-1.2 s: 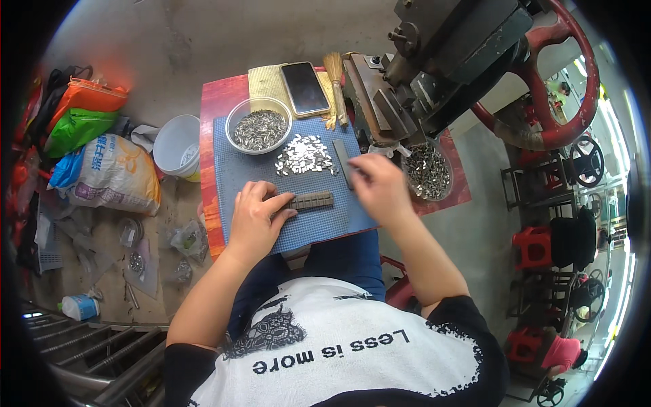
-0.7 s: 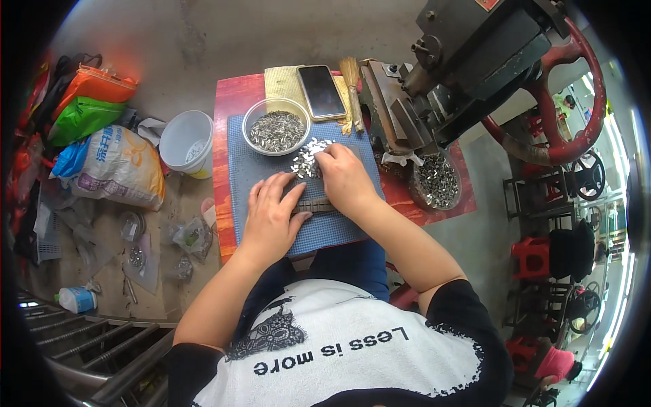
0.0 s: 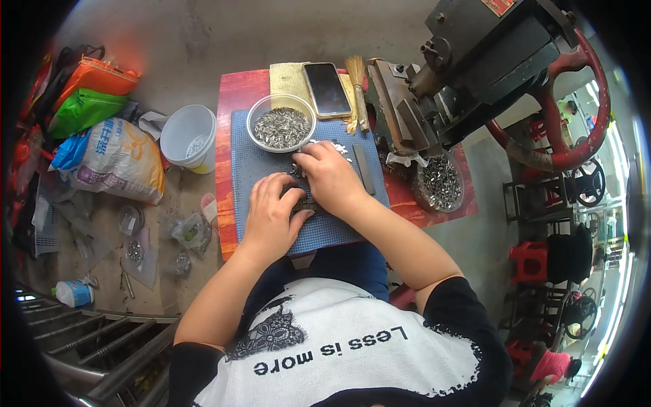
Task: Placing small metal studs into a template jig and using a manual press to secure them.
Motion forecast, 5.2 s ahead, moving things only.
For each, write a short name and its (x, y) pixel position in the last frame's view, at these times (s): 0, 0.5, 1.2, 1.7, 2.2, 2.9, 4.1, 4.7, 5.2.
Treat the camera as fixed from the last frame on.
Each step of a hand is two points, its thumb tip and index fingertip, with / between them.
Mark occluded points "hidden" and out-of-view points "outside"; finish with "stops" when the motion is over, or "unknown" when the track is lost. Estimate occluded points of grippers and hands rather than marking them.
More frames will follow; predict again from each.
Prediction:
left hand: (308, 213)/(301, 195) (305, 214)/(300, 197) (338, 175)/(340, 175) (304, 175)/(304, 168) (284, 199)/(282, 194) (282, 196)/(279, 190) (319, 180)/(318, 174) (295, 199)/(294, 194) (302, 195)/(301, 187)
right hand: (308, 171)/(299, 160) (346, 168)/(346, 162) (356, 198)/(357, 189) (379, 217)/(377, 206) (376, 229)/(378, 222) (348, 205)/(350, 199) (339, 205)/(341, 197) (339, 189)/(344, 184) (338, 185)/(342, 178)

